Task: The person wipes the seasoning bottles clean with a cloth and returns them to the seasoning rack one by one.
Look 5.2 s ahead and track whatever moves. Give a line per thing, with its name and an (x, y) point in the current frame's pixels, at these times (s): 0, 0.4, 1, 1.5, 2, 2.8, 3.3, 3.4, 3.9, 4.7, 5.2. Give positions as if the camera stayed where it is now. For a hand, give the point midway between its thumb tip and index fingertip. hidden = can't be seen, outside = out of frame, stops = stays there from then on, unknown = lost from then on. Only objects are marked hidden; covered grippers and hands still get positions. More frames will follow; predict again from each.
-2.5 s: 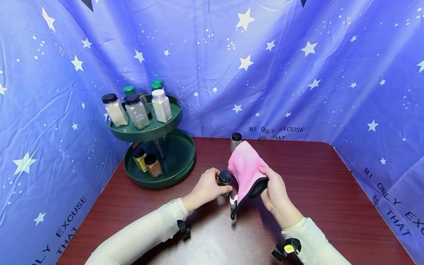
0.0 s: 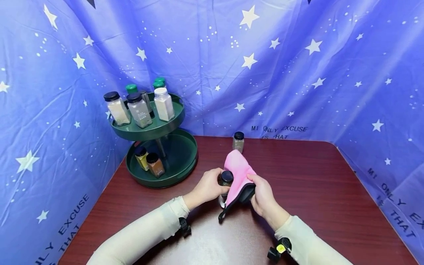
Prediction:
pink cloth with black trim: (239, 178) (240, 174) (238, 182) (242, 167) (249, 165) (251, 166) (249, 168) (248, 168) (246, 168) (242, 170) (238, 177)
right hand: (251, 175) (254, 171) (251, 179) (257, 164) (265, 161) (266, 164) (265, 166) (264, 166) (262, 166) (257, 170) (250, 175)

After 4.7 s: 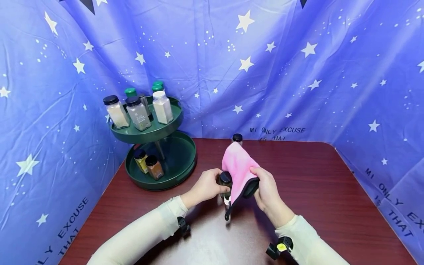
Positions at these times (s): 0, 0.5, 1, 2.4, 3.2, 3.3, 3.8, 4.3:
pink cloth with black trim: (240, 172) (237, 178) (238, 179) (238, 175) (244, 168) (246, 168) stops
right hand: (255, 171) (248, 176) (250, 174) (251, 173) (260, 166) (261, 165) (265, 166) (264, 168)

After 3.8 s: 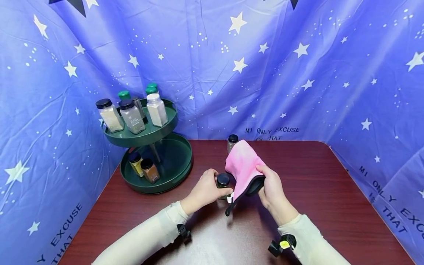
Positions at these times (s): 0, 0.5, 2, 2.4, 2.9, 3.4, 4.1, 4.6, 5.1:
pink cloth with black trim: (245, 169) (243, 171) (235, 177) (235, 174) (236, 175) (234, 182) (235, 174) (237, 182) (245, 170)
right hand: (261, 166) (260, 169) (247, 173) (248, 172) (249, 173) (246, 177) (249, 172) (248, 178) (258, 172)

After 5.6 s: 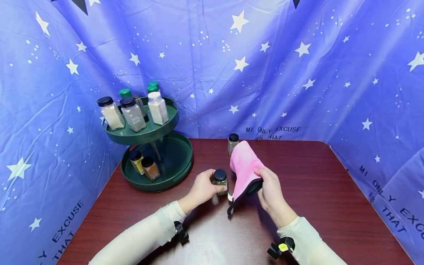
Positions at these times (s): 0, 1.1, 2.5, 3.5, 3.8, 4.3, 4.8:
pink cloth with black trim: (246, 169) (236, 168) (238, 179) (240, 174) (238, 177) (239, 174) (240, 171)
black-capped bottle of dark green herbs: (220, 182) (218, 163) (225, 165) (224, 166) (222, 165) (216, 164) (209, 164)
left hand: (229, 183) (227, 166) (232, 169) (231, 169) (230, 167) (224, 166) (218, 167)
right hand: (260, 171) (246, 163) (247, 171) (251, 169) (250, 173) (253, 172) (256, 172)

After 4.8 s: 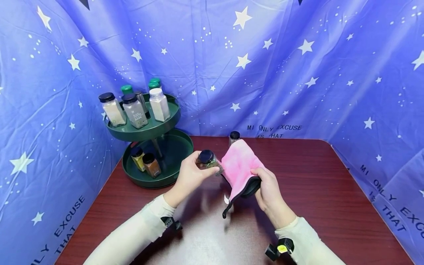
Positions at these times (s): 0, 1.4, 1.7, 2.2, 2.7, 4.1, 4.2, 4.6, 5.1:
black-capped bottle of dark green herbs: (210, 161) (181, 152) (177, 152) (173, 155) (171, 157) (167, 161) stops
left hand: (219, 164) (188, 152) (184, 151) (180, 154) (177, 157) (173, 162) (173, 163) (174, 159) (175, 149)

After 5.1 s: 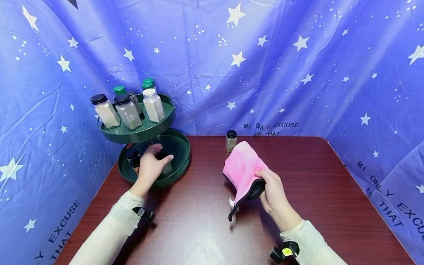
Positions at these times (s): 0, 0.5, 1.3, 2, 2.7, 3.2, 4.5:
pink cloth with black trim: (244, 172) (248, 170) (251, 171) (253, 171) (256, 171) stops
black-capped bottle of pale green seasoning: (231, 141) (231, 141) (231, 141) (231, 141) (233, 141) (233, 141) (230, 153)
left hand: (171, 150) (187, 141) (220, 138) (229, 140) (237, 138) (238, 140) (237, 152)
right hand: (261, 172) (264, 171) (268, 172) (269, 172) stops

